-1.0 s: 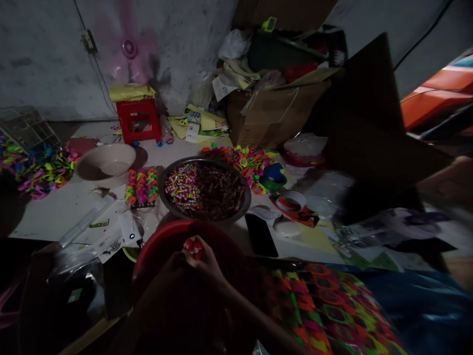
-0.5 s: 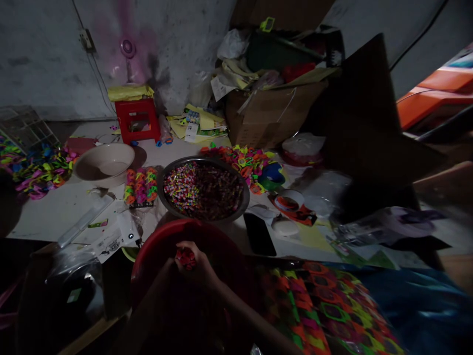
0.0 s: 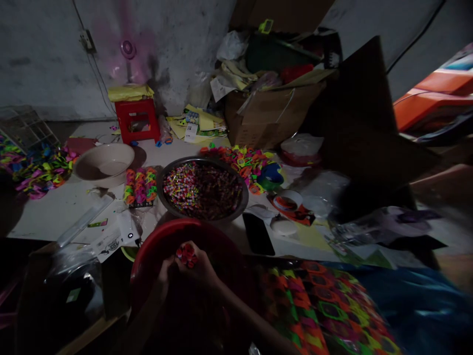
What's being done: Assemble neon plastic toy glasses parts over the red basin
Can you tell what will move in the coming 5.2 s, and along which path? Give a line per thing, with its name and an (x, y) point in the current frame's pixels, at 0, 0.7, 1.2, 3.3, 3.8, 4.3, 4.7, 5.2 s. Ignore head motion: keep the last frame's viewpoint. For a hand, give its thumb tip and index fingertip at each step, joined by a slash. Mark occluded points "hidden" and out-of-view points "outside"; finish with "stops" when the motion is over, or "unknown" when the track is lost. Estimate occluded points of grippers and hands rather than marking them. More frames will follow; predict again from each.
bunch of small red plastic parts: (186, 255) (181, 259) (177, 258) hidden hidden hidden (192, 273) (197, 268)
pink plastic toy frame: hidden hidden hidden hidden hidden (166, 269) (180, 245) (180, 245)
yellow plastic toy frame: hidden hidden hidden hidden hidden (174, 272) (182, 256) (189, 248)
right hand: (177, 259)/(179, 253) (177, 265)/(175, 258) (175, 261)/(173, 260) (216, 202)/(215, 196) unknown

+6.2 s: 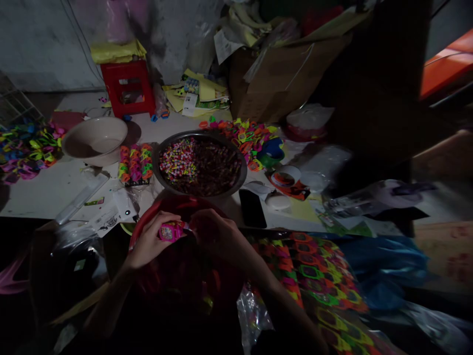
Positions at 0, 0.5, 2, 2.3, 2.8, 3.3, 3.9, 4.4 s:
pink plastic toy frame: (171, 233) (170, 240) (163, 224) (163, 227) (165, 231) (167, 235) (182, 220) (277, 150)
yellow plastic toy frame: hidden hidden (171, 233) (171, 235) hidden hidden (165, 241) (158, 236)
left hand: (180, 236)/(179, 220) (173, 241)/(183, 232) (173, 229)/(172, 220) (173, 231)/(172, 221) (176, 237)/(174, 227) (182, 239)/(175, 234) (174, 248)/(173, 240) (170, 237)/(166, 239)
right hand: (198, 234)/(190, 220) (204, 240)/(188, 229) (194, 233)/(183, 229) (194, 233)/(181, 230) (194, 234)/(182, 231) (194, 237)/(182, 232) (207, 217)/(199, 210) (267, 152)/(274, 146)

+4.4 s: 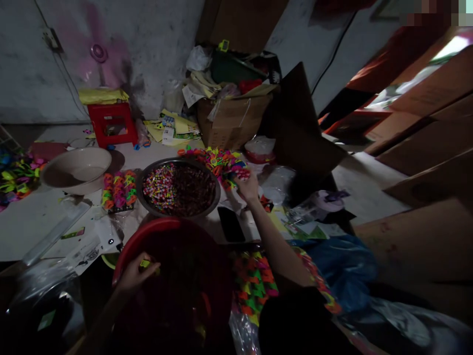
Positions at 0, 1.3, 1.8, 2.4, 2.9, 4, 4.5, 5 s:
yellow plastic toy frame: (146, 263) (155, 249) (159, 248) (163, 253) (164, 250) hidden hidden hidden
pink plastic toy frame: hidden hidden hidden hidden hidden (165, 237) (162, 239) (156, 248)
left hand: (157, 263)/(153, 266) (166, 249)/(157, 244) (167, 256)/(163, 246) (169, 257)/(164, 250) (170, 257)/(168, 249) (170, 242)/(168, 241) (166, 246)/(167, 239) (161, 253)/(161, 247)
right hand: (234, 177)/(238, 172) (178, 252)/(176, 242) (177, 253)/(175, 242) (181, 254)/(169, 248) (181, 247)/(173, 244) (185, 276)/(180, 278) (185, 283)/(174, 277) unknown

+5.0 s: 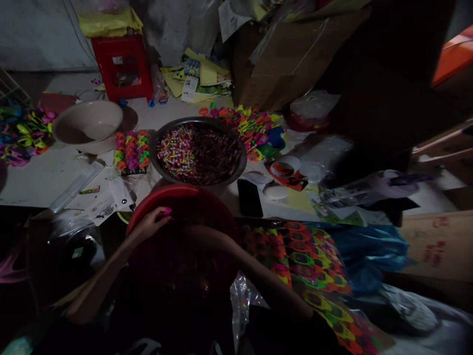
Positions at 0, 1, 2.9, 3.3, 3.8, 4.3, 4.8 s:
bunch of small red plastic parts: hidden (191, 219) hidden hidden hidden hidden (234, 179)
pink plastic toy frame: (166, 211) (167, 213) (136, 216) (159, 200) (179, 215) (171, 209) (163, 210)
green plastic toy frame: hidden (181, 218) (142, 231) (165, 213) (181, 215) (193, 217) hidden
left hand: (170, 217)/(171, 211) (175, 222)/(172, 211) (154, 236)/(147, 223) (174, 218)/(166, 211) (179, 227)/(181, 226) (178, 222)/(175, 215) (167, 213)/(168, 209)

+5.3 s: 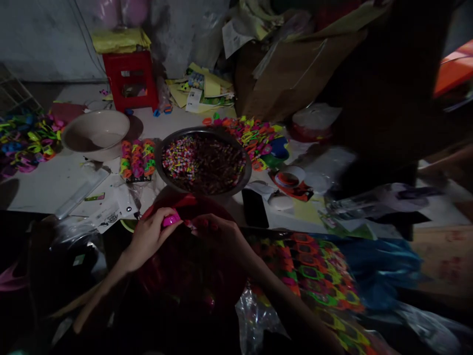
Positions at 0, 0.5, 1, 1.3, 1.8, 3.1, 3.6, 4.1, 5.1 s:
bunch of small red plastic parts: (192, 227) (195, 234) (194, 237) hidden hidden hidden hidden hidden hidden
pink plastic toy frame: (171, 220) (178, 221) (178, 220) (183, 230) (215, 245) hidden hidden hidden hidden
green plastic toy frame: hidden hidden hidden hidden hidden (192, 219) (193, 231) (201, 250) hidden
left hand: (176, 222)/(174, 213) (180, 228)/(181, 222) (179, 229)/(182, 224) (180, 236)/(189, 232) (185, 240)/(187, 233) (199, 225)/(193, 219) (195, 232)/(196, 224) (192, 248)/(193, 233) (198, 236)/(196, 227)
right hand: (194, 232)/(192, 224) (194, 234)/(187, 230) (197, 235)/(191, 239) (196, 248)/(201, 252) (237, 251)/(238, 252) (211, 225)/(207, 220) (207, 233)/(202, 232) (219, 243)/(222, 251) (218, 230)/(208, 220)

